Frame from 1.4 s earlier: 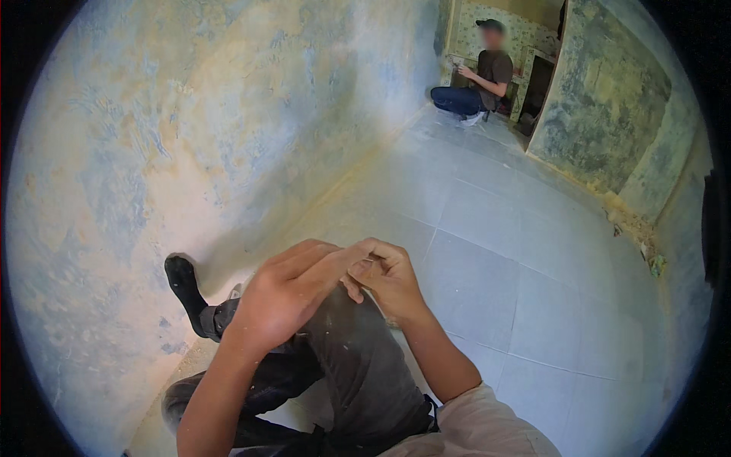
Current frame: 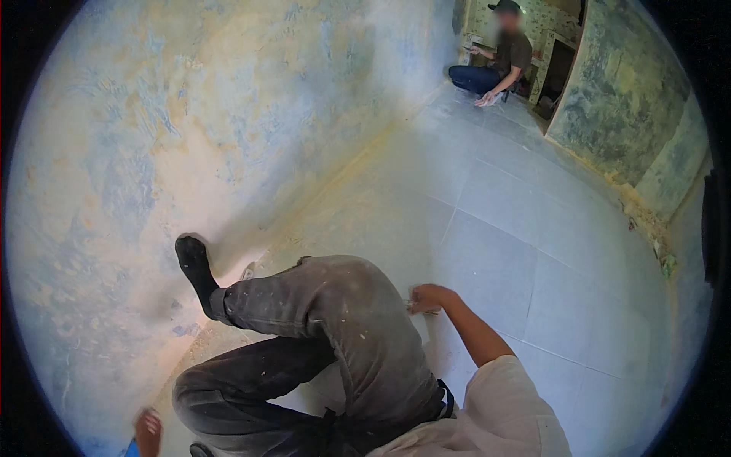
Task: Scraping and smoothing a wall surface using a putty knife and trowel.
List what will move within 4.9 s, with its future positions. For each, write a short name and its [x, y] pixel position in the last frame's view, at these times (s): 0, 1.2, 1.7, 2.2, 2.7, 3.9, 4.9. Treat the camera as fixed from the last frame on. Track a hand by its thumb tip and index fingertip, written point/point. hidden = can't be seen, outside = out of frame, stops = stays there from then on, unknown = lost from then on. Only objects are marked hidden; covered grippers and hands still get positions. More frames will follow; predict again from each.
left hand: [155, 420]/[151, 412] [217, 407]/[209, 392] [202, 383]/[193, 370] [183, 361]/[179, 347] [184, 362]/[187, 353] [164, 344]/[161, 335] [165, 363]/[176, 364]

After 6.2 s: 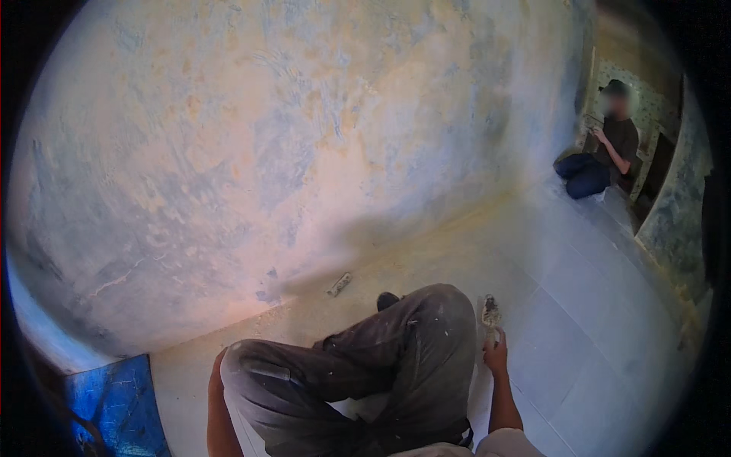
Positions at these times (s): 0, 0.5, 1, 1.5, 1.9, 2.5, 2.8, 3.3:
plaster-crusted pointed trowel with wooden handle: [491, 326] [467, 215] [385, 230] [340, 277] [339, 283] [344, 271] [372, 279] [371, 288]
left hand: [231, 356]/[234, 349] [212, 301]/[213, 296] [314, 287]/[317, 284] [316, 281]/[327, 284] [309, 278]/[317, 285] [314, 282]/[327, 289] [351, 300]/[359, 310] [347, 304]/[352, 312]
right hand: [487, 340]/[496, 326] [458, 240]/[470, 223] [382, 246]/[390, 231] [353, 294]/[344, 278] [351, 294]/[346, 276] [370, 260]/[365, 254] [392, 243]/[394, 248] [363, 272]/[365, 278]

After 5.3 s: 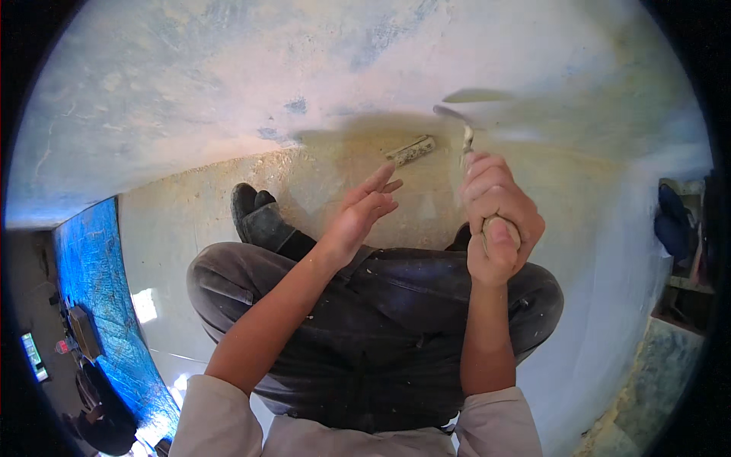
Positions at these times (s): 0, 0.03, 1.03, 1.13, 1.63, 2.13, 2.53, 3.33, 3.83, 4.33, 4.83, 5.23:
plaster-crusted pointed trowel with wooden handle: [468, 139] [468, 135] [470, 141] [456, 143] [463, 140] [438, 147] [431, 149] [427, 148] [467, 125] [451, 155] [437, 182] [427, 200]
left hand: [387, 195]/[391, 168] [388, 196]/[393, 168] [402, 201]/[413, 174] [394, 202]/[405, 176] [395, 202]/[408, 177] [397, 204]/[413, 178] [397, 206]/[413, 182] [398, 208]/[412, 186] [439, 189]/[449, 170] [445, 163]/[460, 166] [471, 160]/[483, 161] [430, 217]/[448, 194]
right hand: [481, 214]/[475, 211] [481, 214]/[475, 209] [484, 205]/[483, 201] [462, 197]/[462, 196] [491, 219]/[479, 208] [445, 195]/[446, 199] [433, 194]/[434, 195] [431, 225]/[434, 213] [494, 191]/[483, 178] [404, 251]/[377, 240] [447, 211]/[445, 199] [413, 231]/[424, 226]

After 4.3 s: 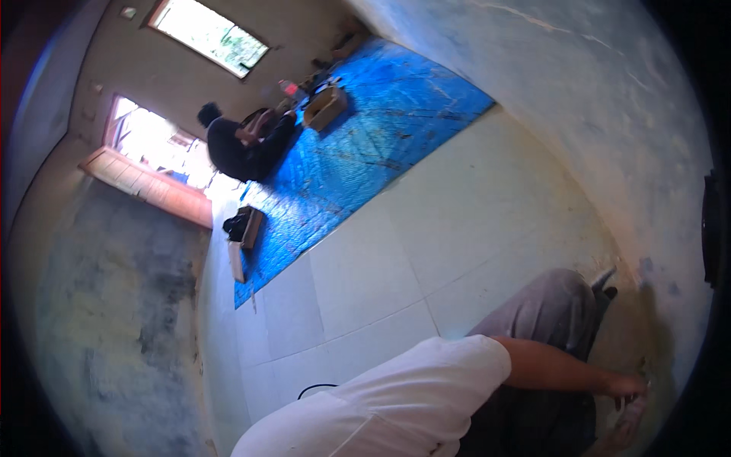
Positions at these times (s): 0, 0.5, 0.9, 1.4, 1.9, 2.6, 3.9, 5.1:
plaster-crusted pointed trowel with wooden handle: [654, 396] [637, 398] [624, 398] [632, 392] [653, 385] [633, 374] hidden [664, 378]
left hand: [644, 393]/[641, 403] [643, 406]/[641, 413] [615, 407]/[625, 407] [636, 376]/[625, 390] [647, 360]/[641, 378] [639, 361]/[633, 378] [665, 376]/[655, 395] [650, 370]/[649, 389]
right hand: [615, 412]/[615, 391] [626, 417]/[631, 410] [604, 402]/[609, 407] [617, 402]/[620, 407] [644, 403]/[646, 397] [587, 400]/[603, 402] unknown

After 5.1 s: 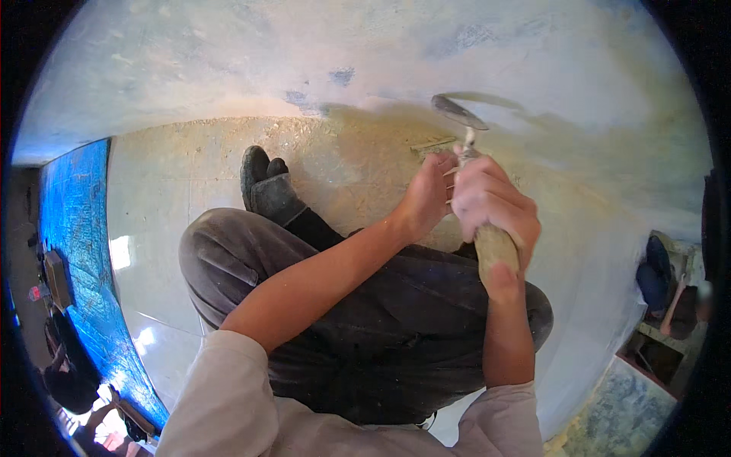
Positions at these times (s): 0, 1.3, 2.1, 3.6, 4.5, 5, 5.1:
plaster-crusted pointed trowel with wooden handle: [468, 149] [449, 144] [431, 140] [459, 148] [442, 146] [434, 142] [429, 140]
left hand: [444, 153]/[470, 165] [449, 176]/[456, 153] [460, 199]/[462, 176] [462, 184]/[468, 169] [451, 175]/[454, 160] [443, 173]/[450, 158] [433, 174]/[440, 160]
right hand: [491, 269]/[473, 225] [454, 240]/[452, 215] [421, 240]/[436, 215] [444, 232]/[457, 213] [436, 243]/[452, 222] [422, 225]/[437, 206] [417, 236]/[434, 214]

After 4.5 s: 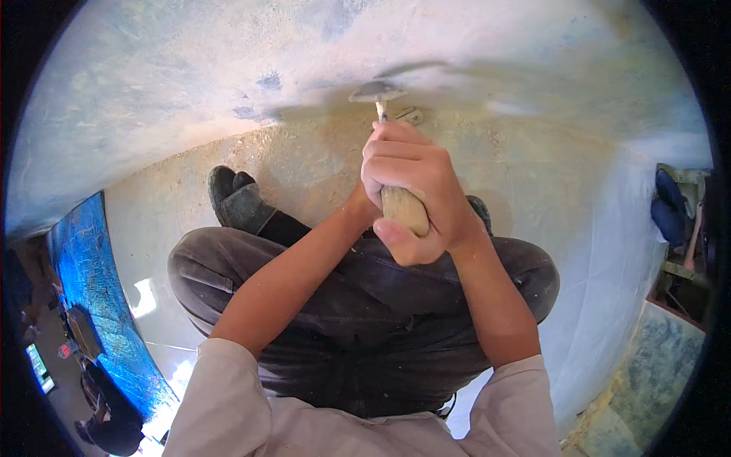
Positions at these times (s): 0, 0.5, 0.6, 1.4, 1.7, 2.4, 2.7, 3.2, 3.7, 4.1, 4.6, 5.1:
plaster-crusted pointed trowel with wooden handle: [383, 118] [378, 117] [371, 116] [381, 121] [387, 122] [454, 134] [406, 136] [420, 143] [417, 124] [406, 129] [413, 128] [413, 133]
left hand: [412, 146]/[414, 130] [406, 146]/[410, 130] [396, 150]/[400, 134] [384, 140]/[408, 135] [383, 117]/[415, 116] [421, 125]/[445, 127] [402, 131]/[412, 122] [407, 146]/[406, 115] [410, 133]/[413, 94] [400, 132]/[403, 92] [411, 129]/[407, 88] [411, 138]/[406, 96]
right hand: [374, 217]/[397, 191] [367, 202]/[383, 179] [361, 215]/[379, 188] [363, 219]/[374, 189] [383, 208]/[388, 184] [482, 186]/[470, 143] [428, 163]/[419, 137] [438, 191]/[432, 155] [430, 159]/[423, 124] [427, 168]/[421, 135] [427, 161]/[422, 127] [422, 163]/[418, 131]

